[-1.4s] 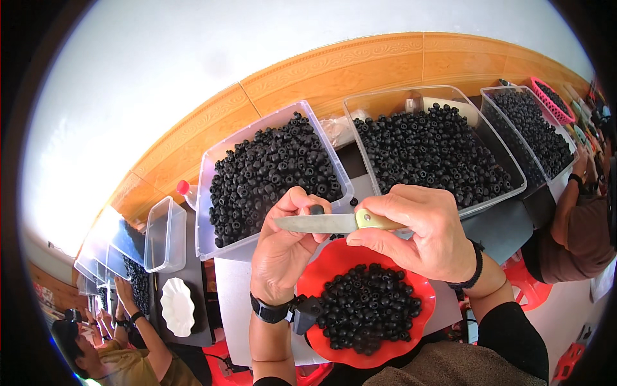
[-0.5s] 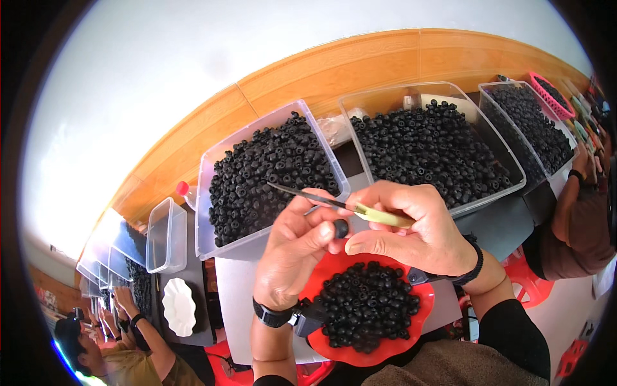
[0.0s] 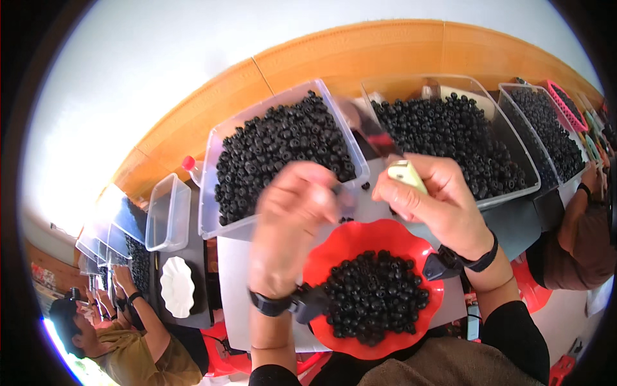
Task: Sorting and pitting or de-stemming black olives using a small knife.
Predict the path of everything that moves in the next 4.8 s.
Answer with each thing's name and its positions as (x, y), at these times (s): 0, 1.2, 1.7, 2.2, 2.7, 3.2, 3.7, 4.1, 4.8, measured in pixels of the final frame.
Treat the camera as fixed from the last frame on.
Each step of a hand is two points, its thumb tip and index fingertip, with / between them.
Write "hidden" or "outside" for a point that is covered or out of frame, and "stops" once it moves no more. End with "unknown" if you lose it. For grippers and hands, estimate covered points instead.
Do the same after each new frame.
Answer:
small knife with pale green handle: (393, 159) (419, 144) (375, 196) (370, 217) (382, 247) (372, 205) (359, 205) (362, 197) (379, 189)
black olive: hidden hidden (371, 205) (359, 199) (360, 197) (347, 192) (335, 188) (329, 187) (323, 201)
left hand: (320, 192)/(322, 175) (389, 277)/(397, 264) (357, 197)/(365, 194) (350, 207)/(361, 196) (344, 200)/(367, 193) (339, 204)/(348, 192) (321, 188)/(330, 181) (320, 195)/(321, 185) (311, 206)/(308, 191)
right hand: (384, 189)/(386, 203) (410, 188)/(400, 186) (385, 216)/(376, 191) (374, 213)/(359, 182) (369, 218)/(365, 192) (371, 220)/(376, 175) (369, 225)/(385, 198) (369, 216)/(385, 187) (385, 207)/(402, 185)

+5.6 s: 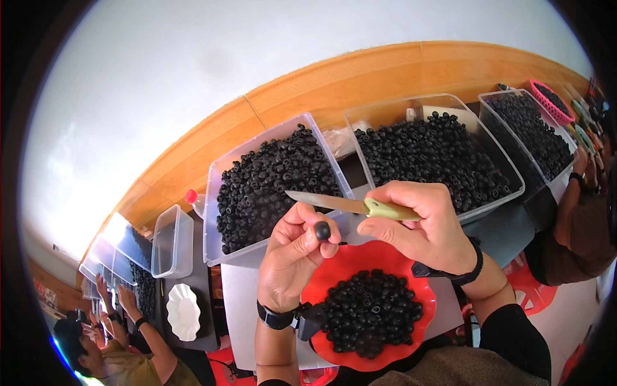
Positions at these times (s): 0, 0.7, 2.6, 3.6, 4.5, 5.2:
small knife with pale green handle: (361, 207) (353, 207) (442, 242) (347, 231) (348, 225) (346, 224)
black olive: (322, 231) (356, 245) hidden hidden hidden hidden
black olive: hidden hidden (386, 260) (322, 217) (322, 220) (339, 236)
left hand: (312, 230)/(315, 224) (353, 239)/(347, 209) (384, 270)/(389, 254) (313, 218)/(323, 204) (313, 231)/(314, 215) (330, 231)/(331, 209)
right hand: (365, 229)/(377, 207) (358, 237)/(351, 242) (434, 266)/(434, 267) (357, 247)/(366, 224) (357, 241)/(365, 222) (355, 249)/(351, 220)

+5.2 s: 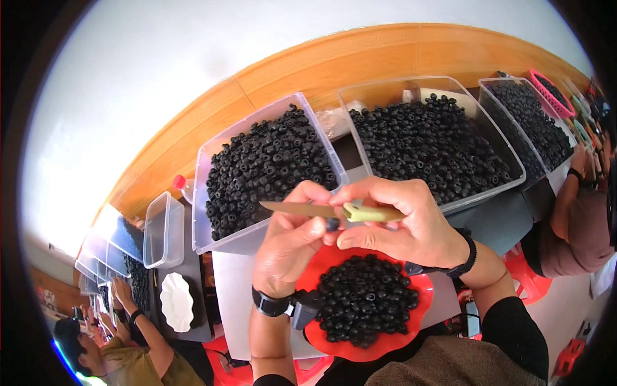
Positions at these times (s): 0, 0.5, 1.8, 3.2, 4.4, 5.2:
small knife with pale green handle: (339, 211) (352, 205) (348, 218) (359, 220) (348, 184) (456, 216)
black olive: (332, 224) (359, 239) (325, 207) (357, 233) hidden hidden
left hand: (322, 220)/(323, 195) (350, 235)/(354, 201) (314, 218)/(310, 208) (349, 234)/(343, 205) (203, 345)/(187, 337) (199, 380)/(189, 375)
right hand: (349, 238)/(345, 207) (359, 229)/(353, 234) (358, 236)/(367, 208) (362, 240)/(359, 227) (355, 208)/(360, 204) (437, 250)/(422, 241)

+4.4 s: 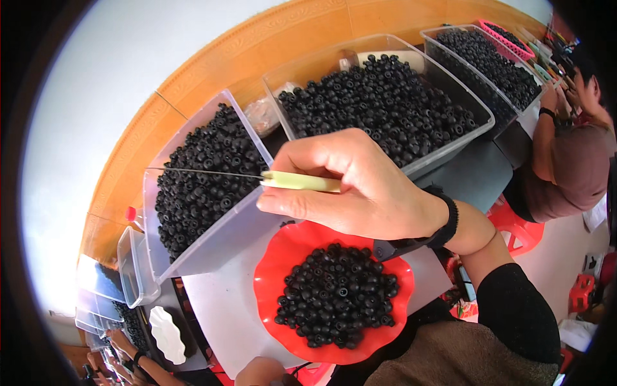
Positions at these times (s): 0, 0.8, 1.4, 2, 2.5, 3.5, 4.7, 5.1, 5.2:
small knife with pale green handle: (260, 178) (401, 187) (469, 196) (452, 188) (448, 197) (451, 178) (250, 152) (239, 184) (240, 189)
black olive: hidden hidden hidden hidden hidden hidden (225, 232) (250, 225) (249, 228)
left hand: (174, 384)/(156, 379) outside (245, 321)/(248, 324) (237, 316)/(236, 313) (236, 320)/(235, 317) (345, 280)/(333, 273) (199, 235)/(216, 211) (230, 219)/(243, 201) (232, 228)/(245, 201)
right hand: (273, 205)/(284, 198) (384, 242)/(363, 231) (461, 199)/(453, 204) (441, 202)/(433, 210) (437, 212)/(432, 220) (442, 188)/(442, 195) (254, 231)/(256, 203) (255, 242)/(244, 220) (255, 239)/(242, 222)

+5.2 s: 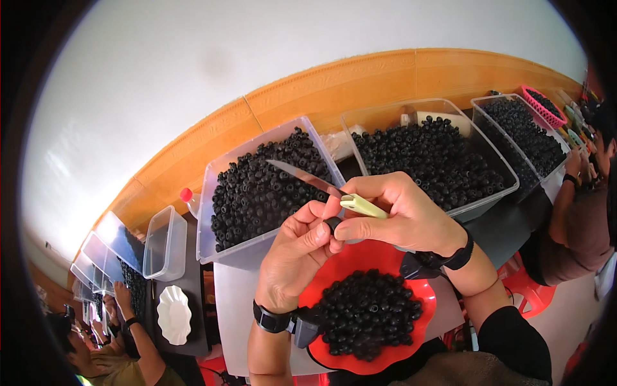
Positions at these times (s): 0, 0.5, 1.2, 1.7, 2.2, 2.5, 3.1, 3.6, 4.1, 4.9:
small knife with pale green handle: (339, 195) (338, 189) (326, 222) (327, 215) (330, 219) (327, 224) (345, 181) (329, 216) (332, 206) (326, 224)
black olive: (334, 226) (332, 220) (307, 210) (305, 208) (304, 210) (303, 211) (310, 231) (336, 227) (336, 234) (306, 211)
left hand: (318, 223)/(331, 207) (321, 220)/(335, 201) (294, 208)/(309, 198) (294, 217)/(305, 201) (292, 212)/(296, 210) (289, 210)/(296, 209) (297, 233)/(302, 227) (325, 226)/(325, 205) (324, 229)/(329, 208) (293, 212)/(297, 211)
right hand: (341, 233)/(332, 219) (340, 222)/(332, 214) (339, 239)/(340, 213) (336, 231)/(347, 211) (338, 237)/(348, 212) (338, 243)/(342, 212) (348, 194)/(364, 186) (335, 242)/(331, 220) (341, 232)/(333, 237) (336, 241)/(346, 217)

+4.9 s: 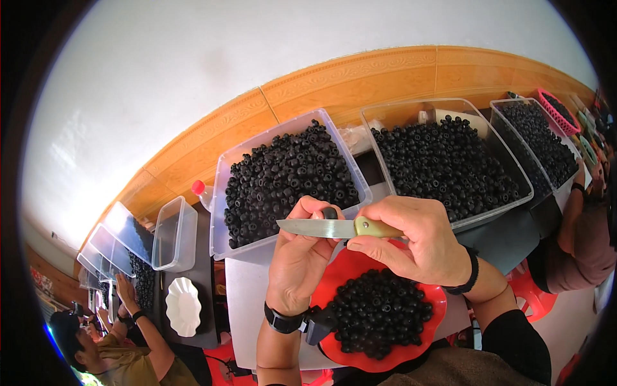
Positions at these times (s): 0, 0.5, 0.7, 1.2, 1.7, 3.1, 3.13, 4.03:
small knife with pale green handle: (349, 228) (352, 225) (351, 223) (371, 191) (351, 224) (373, 238) (373, 245) (375, 262)
black olive: (329, 213) (323, 212) (323, 211) (313, 223) (321, 210) hidden hidden hidden
left hand: (315, 215)/(319, 213) (313, 222)/(313, 212) (313, 220)/(314, 211) (301, 221)/(306, 219) (307, 220)/(312, 209) (231, 188)/(233, 177) (233, 189)/(235, 176) (232, 210)/(237, 189)
right hand: (358, 245)/(369, 222) (359, 243)/(372, 218) (357, 241)/(370, 218) (371, 207)/(390, 201) (360, 241)/(371, 218) (380, 245)/(386, 240) (382, 253)/(389, 248) (387, 277)/(388, 261)

